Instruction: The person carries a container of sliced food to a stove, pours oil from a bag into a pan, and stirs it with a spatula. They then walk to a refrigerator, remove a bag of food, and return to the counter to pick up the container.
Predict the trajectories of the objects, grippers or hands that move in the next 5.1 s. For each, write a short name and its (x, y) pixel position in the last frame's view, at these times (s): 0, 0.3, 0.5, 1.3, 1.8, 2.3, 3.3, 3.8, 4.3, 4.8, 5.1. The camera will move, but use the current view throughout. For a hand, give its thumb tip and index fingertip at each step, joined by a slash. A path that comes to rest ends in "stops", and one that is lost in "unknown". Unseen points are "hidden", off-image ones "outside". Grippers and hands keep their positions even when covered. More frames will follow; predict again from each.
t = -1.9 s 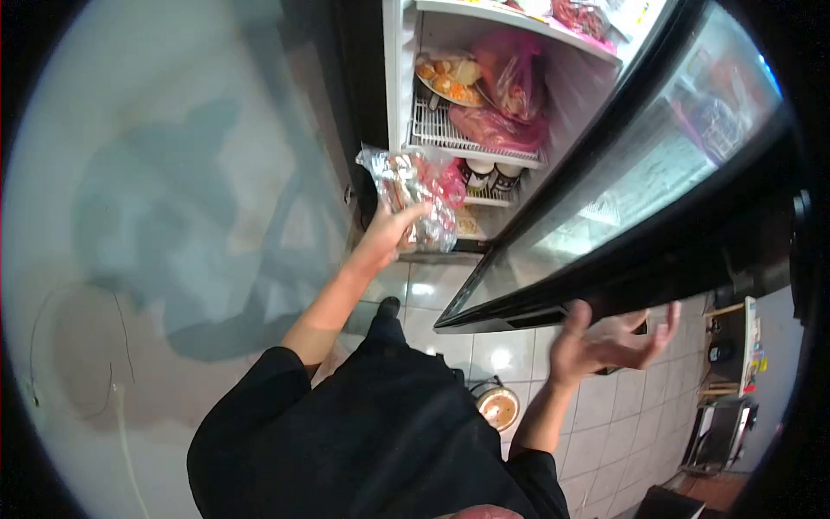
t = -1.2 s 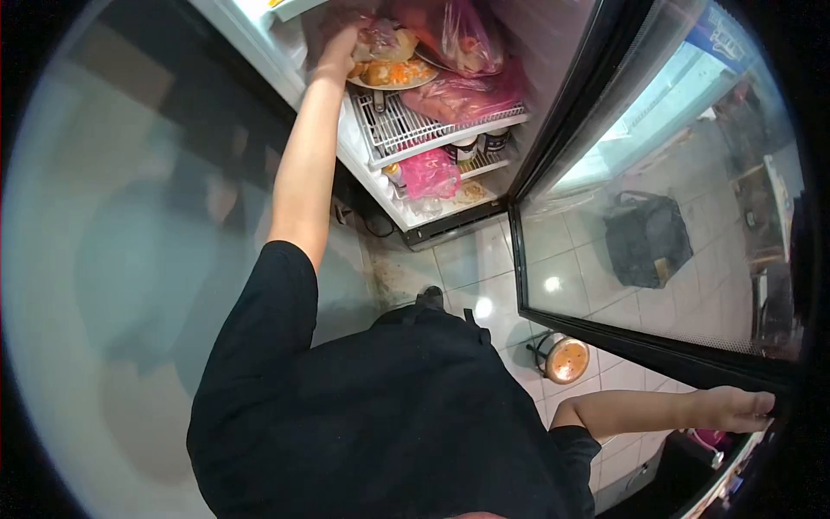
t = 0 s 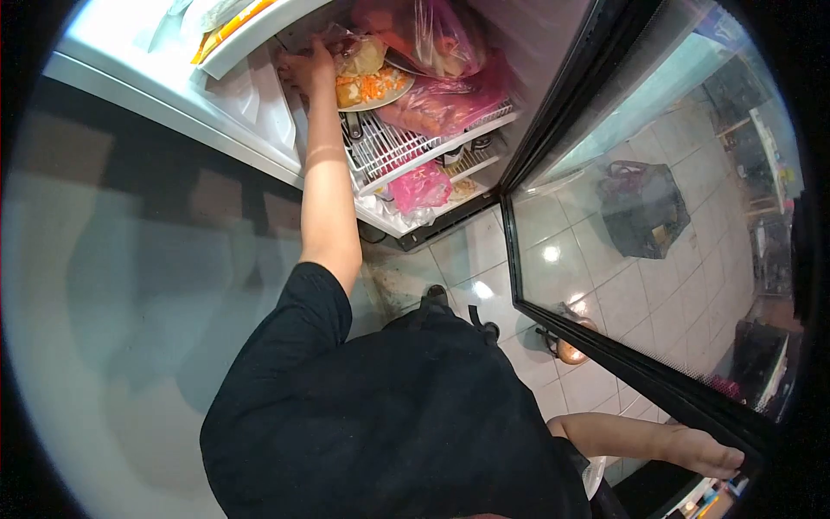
black-framed glass refrigerator door: (655, 227) (647, 225) (648, 237) (661, 222) (646, 215) hidden hidden hidden hidden (620, 227) (631, 219)
left hand: (319, 39)/(276, 54) (442, 181)/(404, 152) (387, 241)/(352, 226) (401, 393)/(375, 386) (437, 303)/(428, 294) (431, 187)/(418, 155) (426, 176)/(415, 151) (416, 177)/(410, 153) (434, 191)/(422, 159) (452, 349)/(446, 334) (450, 382)/(443, 371)

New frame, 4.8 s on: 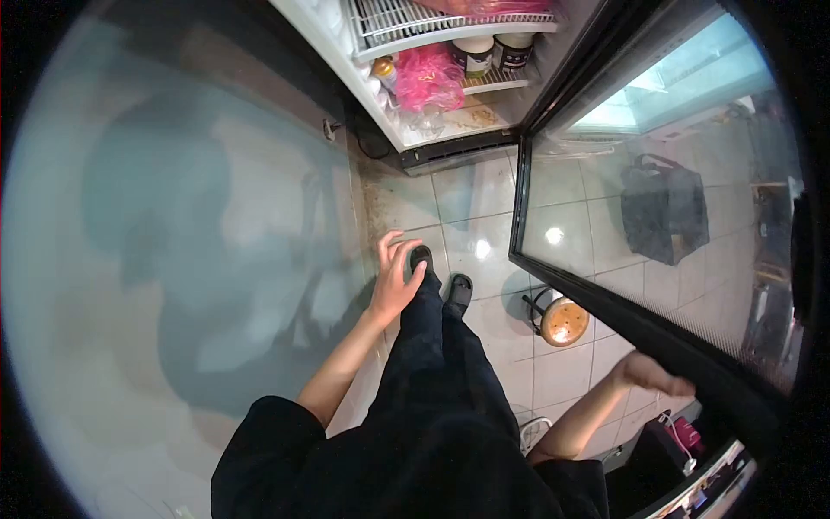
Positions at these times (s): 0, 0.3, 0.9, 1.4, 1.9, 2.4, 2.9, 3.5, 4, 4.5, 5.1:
black-framed glass refrigerator door: (661, 175) (677, 168) (497, 29) outside outside outside outside outside outside hidden hidden
left hand: (425, 264)/(421, 239) (409, 297)/(401, 274) (477, 348)/(414, 263) (307, 79)/(260, 55) (266, 12)/outside outside (646, 304)/(642, 294) (570, 505)/(584, 497) (651, 489)/(639, 489) (695, 482)/(691, 481) (738, 435)/(736, 434)
right hand: (689, 396)/(718, 364) (667, 371)/(692, 357) (539, 372)/(552, 346) (399, 70)/outside (361, 10)/outside outside (605, 328)/(598, 305) outside/(583, 508) (637, 487)/(647, 486) (643, 488)/(641, 485) (720, 456)/(722, 452)

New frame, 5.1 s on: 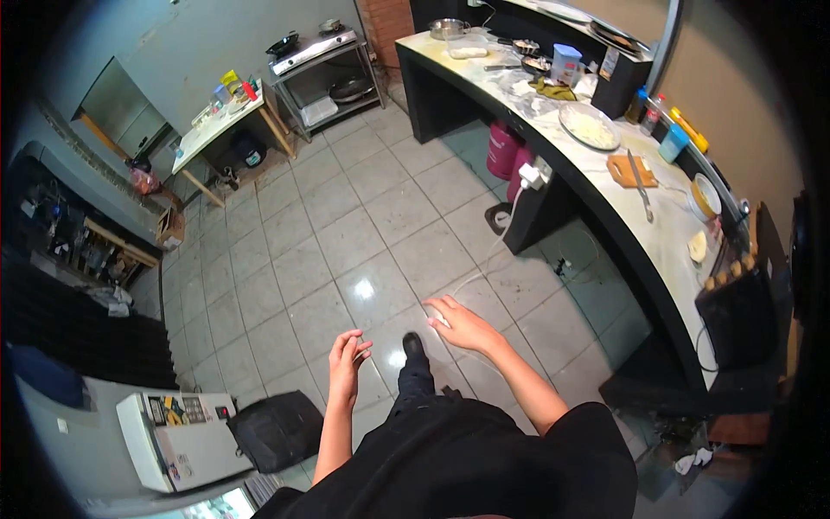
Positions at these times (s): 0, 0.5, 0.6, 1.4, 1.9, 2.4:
left hand: (355, 337)/(362, 332) (340, 141)/(346, 144) (346, 125)/(353, 128) (398, 46)/(401, 50) (441, 31)/(443, 33) (460, 42)/(463, 42)
right hand: (434, 321)/(429, 302) (400, 170)/(401, 169) (404, 155)/(405, 154) (425, 59)/(426, 59) (465, 41)/(479, 49) (483, 46)/(493, 41)

